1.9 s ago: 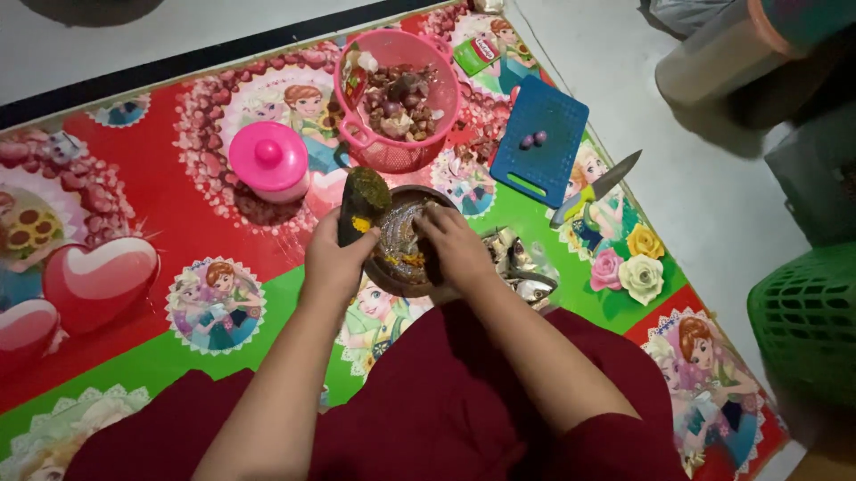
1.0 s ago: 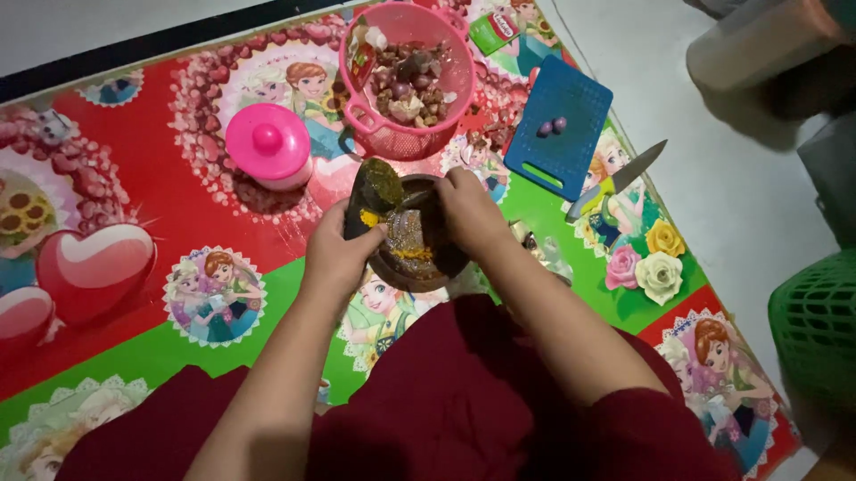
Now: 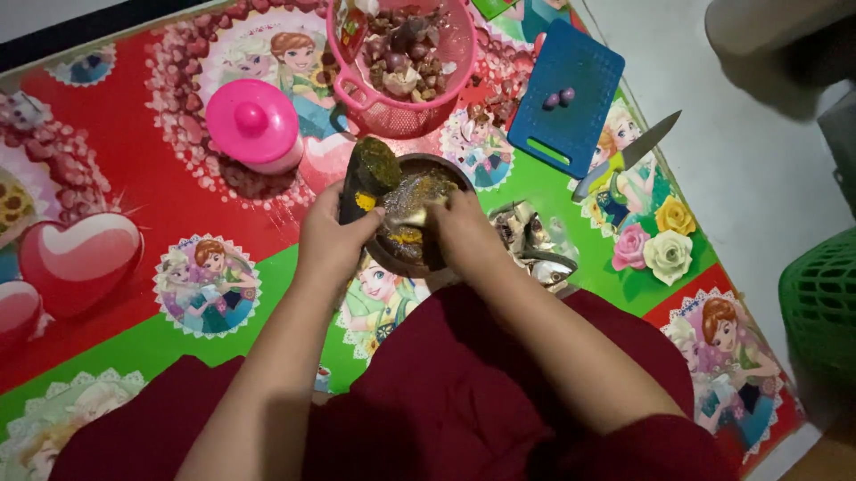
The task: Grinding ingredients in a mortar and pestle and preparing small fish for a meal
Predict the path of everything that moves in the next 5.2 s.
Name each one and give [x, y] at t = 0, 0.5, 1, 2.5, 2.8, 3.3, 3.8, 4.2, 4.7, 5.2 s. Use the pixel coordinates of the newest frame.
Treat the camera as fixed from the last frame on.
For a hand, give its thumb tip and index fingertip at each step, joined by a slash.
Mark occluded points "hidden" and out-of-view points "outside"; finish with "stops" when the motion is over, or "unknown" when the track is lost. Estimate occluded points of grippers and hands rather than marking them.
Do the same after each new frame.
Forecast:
dark stone pestle: [366, 187] [363, 190] [367, 187] [369, 188] [367, 184] [372, 203] [378, 214] [364, 209] [365, 195] [364, 202]
short fish tail piece: [413, 216] [411, 222] hidden hidden hidden [415, 186] stops
fish head piece: hidden hidden hidden hidden hidden hidden [514, 211] [512, 195] [438, 200] [418, 207]
left hand: [382, 212]/[366, 181] [380, 215]/[365, 184] [384, 214]/[369, 182] [385, 214]/[372, 187] [384, 212]/[367, 182] [390, 226]/[373, 200] [396, 238]/[371, 212] [384, 234]/[364, 212] [383, 226]/[364, 203] [383, 229]/[357, 198]
right hand: [437, 219]/[428, 200] [433, 228]/[420, 202] [436, 203]/[430, 185] [393, 209]/[401, 188] [411, 218]/[407, 188] [507, 249]/[533, 205] [514, 222]/[519, 209] [509, 209]/[509, 186] [441, 235]/[433, 219] [427, 222]/[421, 209]

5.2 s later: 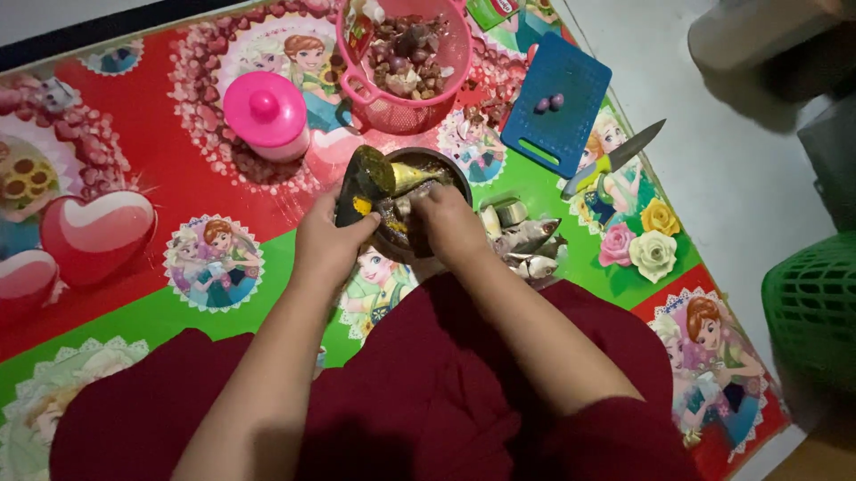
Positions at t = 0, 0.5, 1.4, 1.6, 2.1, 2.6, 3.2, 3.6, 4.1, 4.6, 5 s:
fish head piece: [415, 200] [409, 223] [414, 225] [414, 199] [424, 207] [430, 198] stops
fish middle chunk: hidden hidden hidden hidden hidden hidden hidden [506, 236] [420, 246] [422, 237] [424, 231]
right hand: [422, 215]/[417, 203] [422, 226]/[417, 206] [427, 258]/[417, 235] [427, 220]/[415, 204] [450, 223]/[445, 202] [533, 255]/[531, 236] [529, 234]/[529, 224] [499, 255]/[494, 238] [430, 243]/[428, 231] [419, 258]/[419, 221] [445, 218]/[442, 211]

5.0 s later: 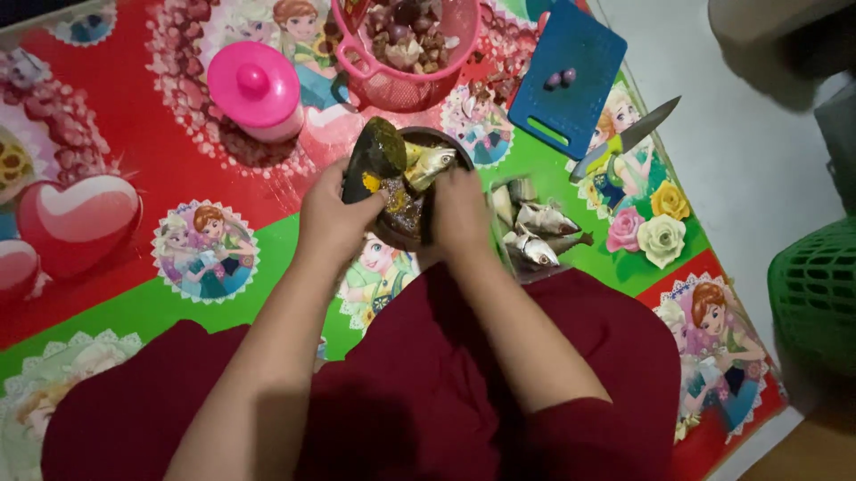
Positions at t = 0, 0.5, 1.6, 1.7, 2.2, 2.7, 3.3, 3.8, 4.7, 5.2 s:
fish middle chunk: [424, 210] [427, 201] [435, 212] [435, 213] [430, 208] [399, 222] hidden hidden [414, 216] [420, 159]
right hand: [447, 196]/[443, 189] [426, 203]/[430, 189] [441, 233]/[427, 203] [443, 232]/[433, 207] [433, 212]/[432, 194] [402, 232]/[386, 201] [402, 236]/[395, 211] [421, 240]/[421, 208] [416, 232]/[423, 203] [437, 170]/[431, 153]

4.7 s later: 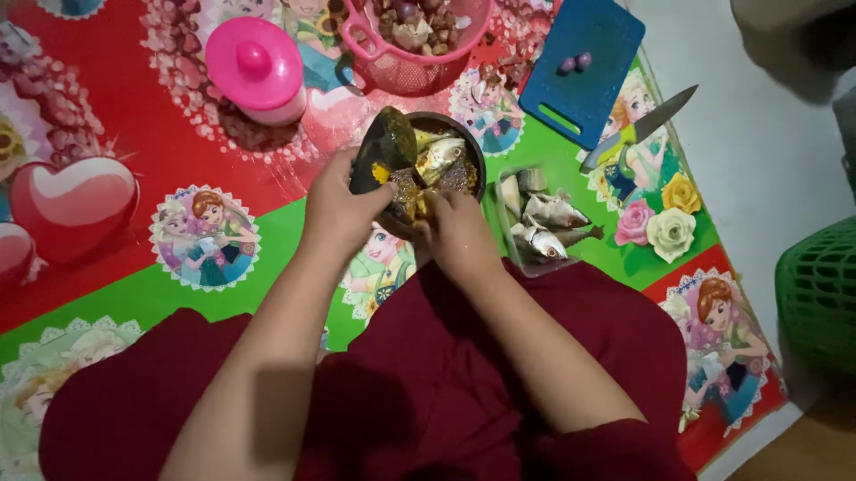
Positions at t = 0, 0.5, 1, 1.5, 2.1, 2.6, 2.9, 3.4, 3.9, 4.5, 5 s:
dark stone pestle: [383, 155] [381, 152] [378, 149] [381, 157] [378, 164] [381, 162] [380, 160] [371, 154] [379, 163] [400, 182] [401, 181]
fish middle chunk: [423, 204] [430, 145] [429, 151] [434, 156] stops
bunch of silvery fish pieces: [518, 188] [518, 188] [518, 188] [518, 188] [529, 193] [519, 193] [515, 187] [510, 176] [512, 185] [452, 172] [461, 163]
left hand: [394, 188]/[376, 158] [393, 186]/[376, 152] [391, 183]/[368, 146] [394, 186]/[373, 154] [392, 191]/[370, 160] [394, 191]/[376, 160] [392, 191]/[375, 157] [386, 188]/[367, 155] [391, 194]/[374, 158] [406, 210]/[395, 175] [408, 209]/[402, 182]
right hand: [424, 221]/[433, 191] [448, 158]/[443, 139] [443, 188]/[428, 165] [537, 239]/[538, 194] [539, 198]/[547, 185] [533, 200]/[535, 197] [506, 200]/[524, 169] [502, 184]/[528, 167] [509, 192]/[514, 168] [450, 167]/[456, 143] [447, 151]/[454, 138]

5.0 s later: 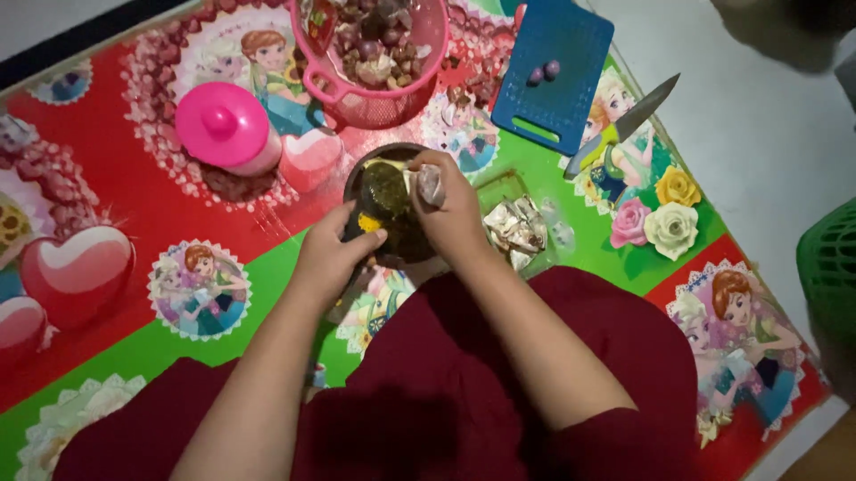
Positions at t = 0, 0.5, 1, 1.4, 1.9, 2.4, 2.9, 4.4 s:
dark stone pestle: [374, 208] [366, 219] [362, 222] [365, 224] [356, 214] [352, 199] [364, 208] [314, 176]
bunch of silvery fish pieces: [427, 186] [431, 186] [413, 210] [419, 192] [411, 188] [404, 207] [438, 189] [379, 216]
left hand: [382, 235]/[377, 209] [374, 241]/[377, 227] [374, 245]/[375, 227] [375, 248]/[374, 223] [370, 238]/[360, 211] [367, 226]/[336, 186] [367, 236]/[346, 183] [347, 203]/[316, 158]
right hand: [412, 176]/[417, 162] [413, 182]/[413, 167] [406, 198]/[402, 179] [409, 195]/[410, 170] [404, 188]/[408, 173] [408, 196]/[401, 204] [424, 185]/[421, 173] [399, 223]/[382, 199]

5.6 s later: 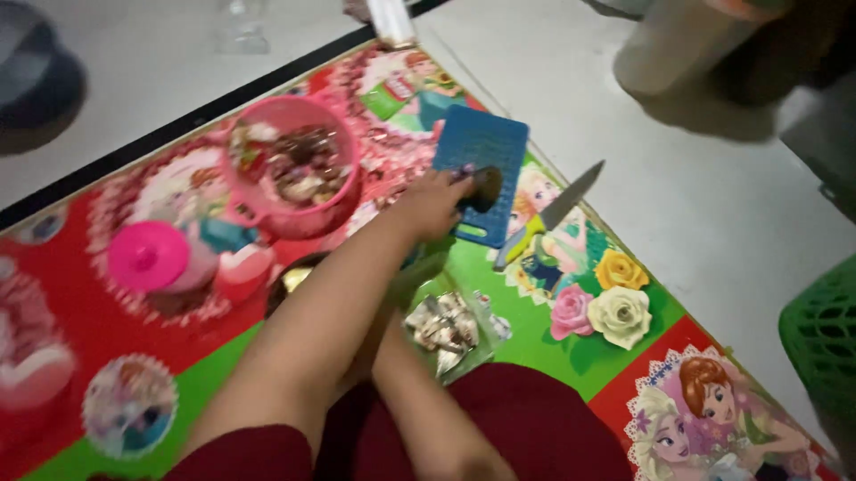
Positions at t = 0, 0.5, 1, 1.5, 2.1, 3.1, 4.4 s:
bunch of silvery fish pieces: hidden [311, 301] [311, 301] [304, 302] [283, 317] stops
left hand: [456, 218]/[470, 176] [87, 375]/[68, 348] [152, 317]/[132, 294] [143, 321]/[127, 298] [186, 324]/[183, 306] [204, 333]/[204, 317] [213, 341]/[212, 326]
right hand: [342, 279]/[339, 268] [298, 350]/[295, 271] [297, 314]/[284, 283] [316, 296]/[298, 274] [280, 318]/[300, 265] [305, 312]/[307, 273] [319, 316]/[310, 281]

